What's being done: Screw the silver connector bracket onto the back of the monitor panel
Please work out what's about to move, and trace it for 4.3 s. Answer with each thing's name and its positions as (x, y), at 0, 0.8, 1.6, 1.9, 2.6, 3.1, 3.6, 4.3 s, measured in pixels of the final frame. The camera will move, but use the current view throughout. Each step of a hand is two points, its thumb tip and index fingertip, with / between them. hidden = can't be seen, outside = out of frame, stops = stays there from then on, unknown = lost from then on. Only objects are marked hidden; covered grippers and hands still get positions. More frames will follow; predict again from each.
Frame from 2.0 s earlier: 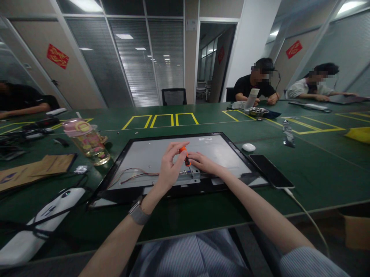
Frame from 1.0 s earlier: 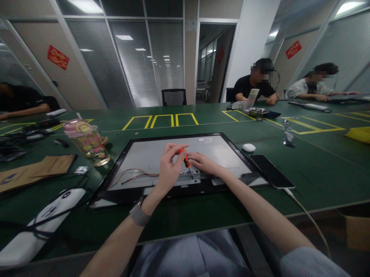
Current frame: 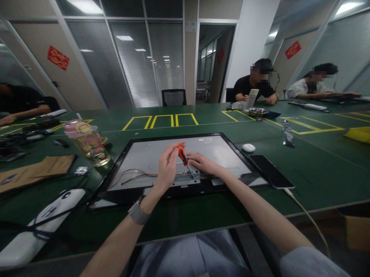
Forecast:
left hand: (178, 148)/(185, 143) (181, 149)/(184, 142) (187, 153)/(189, 145) (183, 151)/(188, 142) (183, 151)/(188, 143) (181, 151)/(187, 143) (184, 152)/(187, 142) (183, 153)/(189, 143)

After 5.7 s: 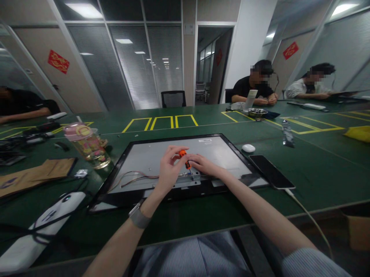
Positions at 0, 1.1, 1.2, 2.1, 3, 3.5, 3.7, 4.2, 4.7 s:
orange and black screwdriver: (187, 163) (187, 163) (187, 163) (186, 163) (185, 161) (185, 162) (185, 160) (185, 161) (175, 156)
left hand: (187, 155)/(188, 148) (186, 155)/(189, 145) (186, 155)/(189, 147) (186, 155)/(188, 145) (186, 158)/(187, 145) (184, 156)/(185, 145) (184, 157)/(185, 143) (185, 157)/(184, 143) (177, 150)/(175, 138)

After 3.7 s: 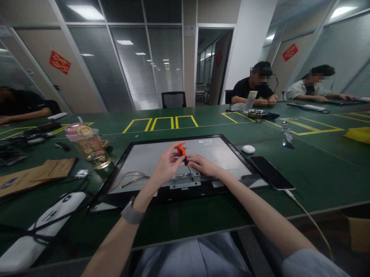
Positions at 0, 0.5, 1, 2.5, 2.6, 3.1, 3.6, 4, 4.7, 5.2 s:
orange and black screwdriver: (186, 161) (185, 161) (176, 156) (172, 161) stops
left hand: (184, 157)/(185, 143) (186, 157)/(184, 143) (177, 151)/(175, 138) (175, 148)/(177, 147) (174, 148)/(177, 147) (173, 147)/(178, 146) (169, 145)/(177, 143) (173, 148)/(175, 146) (168, 145)/(175, 141) (167, 145)/(173, 142)

